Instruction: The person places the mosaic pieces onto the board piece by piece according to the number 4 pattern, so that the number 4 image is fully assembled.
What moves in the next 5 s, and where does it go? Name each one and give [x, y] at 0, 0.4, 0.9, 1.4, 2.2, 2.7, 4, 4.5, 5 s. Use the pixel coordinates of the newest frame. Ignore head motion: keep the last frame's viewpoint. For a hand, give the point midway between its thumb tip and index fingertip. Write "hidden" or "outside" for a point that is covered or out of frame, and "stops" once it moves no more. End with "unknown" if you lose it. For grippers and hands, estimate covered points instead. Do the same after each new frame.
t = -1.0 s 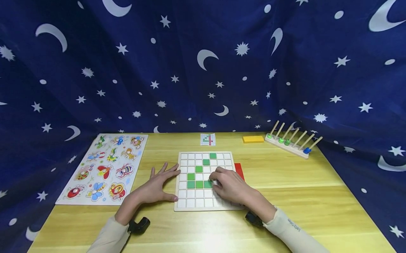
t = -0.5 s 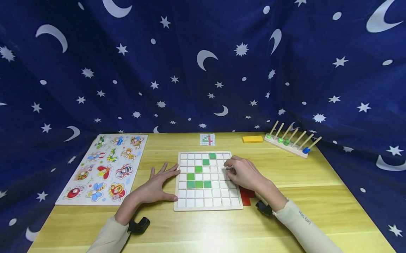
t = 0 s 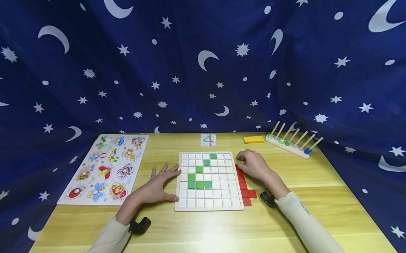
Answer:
red square mosaic tile: [238, 167] [239, 165] [240, 163] [240, 160] [217, 162] stops
right hand: [242, 163] [244, 163] [244, 166] [244, 162] [220, 164] [217, 164] [236, 162] [244, 167] [246, 171]

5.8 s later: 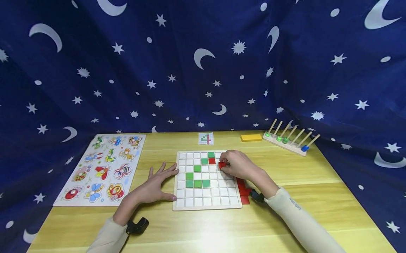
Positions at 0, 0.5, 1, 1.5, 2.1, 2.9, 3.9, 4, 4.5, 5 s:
red square mosaic tile: [223, 164] [213, 167] stops
red square mosaic tile: [240, 180] [240, 180] [240, 180] [240, 180] [240, 180] [239, 174] [219, 172] [217, 173] [213, 174] [213, 175]
right hand: [226, 168] [218, 170] [217, 170] [226, 169] [244, 176] [243, 177] [223, 176] [221, 176] [219, 178] [218, 179]

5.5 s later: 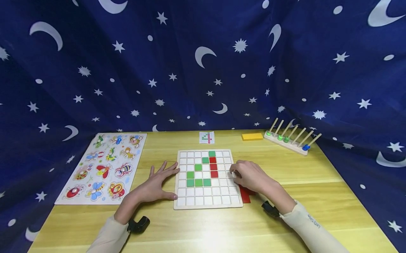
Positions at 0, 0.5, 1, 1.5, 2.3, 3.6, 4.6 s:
red square mosaic tile: hidden [242, 183] [242, 180] [238, 176] [217, 181] stops
right hand: [237, 178] [246, 182] [247, 183] [242, 180] [221, 184] [245, 189] [247, 185]

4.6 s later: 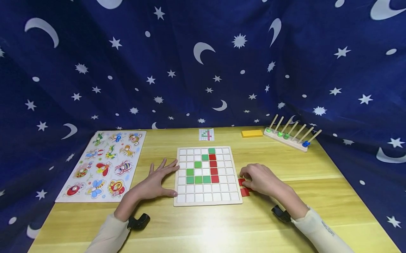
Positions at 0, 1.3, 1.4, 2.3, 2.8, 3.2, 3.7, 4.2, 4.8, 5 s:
red square mosaic tile: [242, 182] [222, 184] [219, 185] [216, 187] stops
red square mosaic tile: [245, 192] hidden hidden hidden [245, 191] [245, 191] [238, 188] [220, 194] [217, 197] [217, 196]
right hand: [247, 183] [225, 188] [223, 188] [229, 191] [248, 194] [249, 194] [243, 192] [223, 197] stops

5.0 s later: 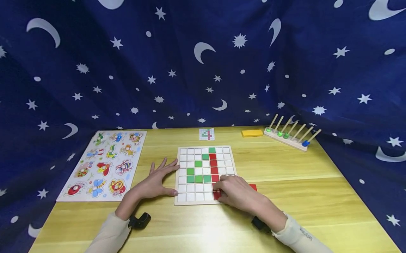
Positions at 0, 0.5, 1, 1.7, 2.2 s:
red square mosaic tile: [253, 187] [253, 187] [252, 187] [246, 180] [233, 177]
right hand: [222, 198] [243, 190] [254, 189] [248, 183] [235, 181]

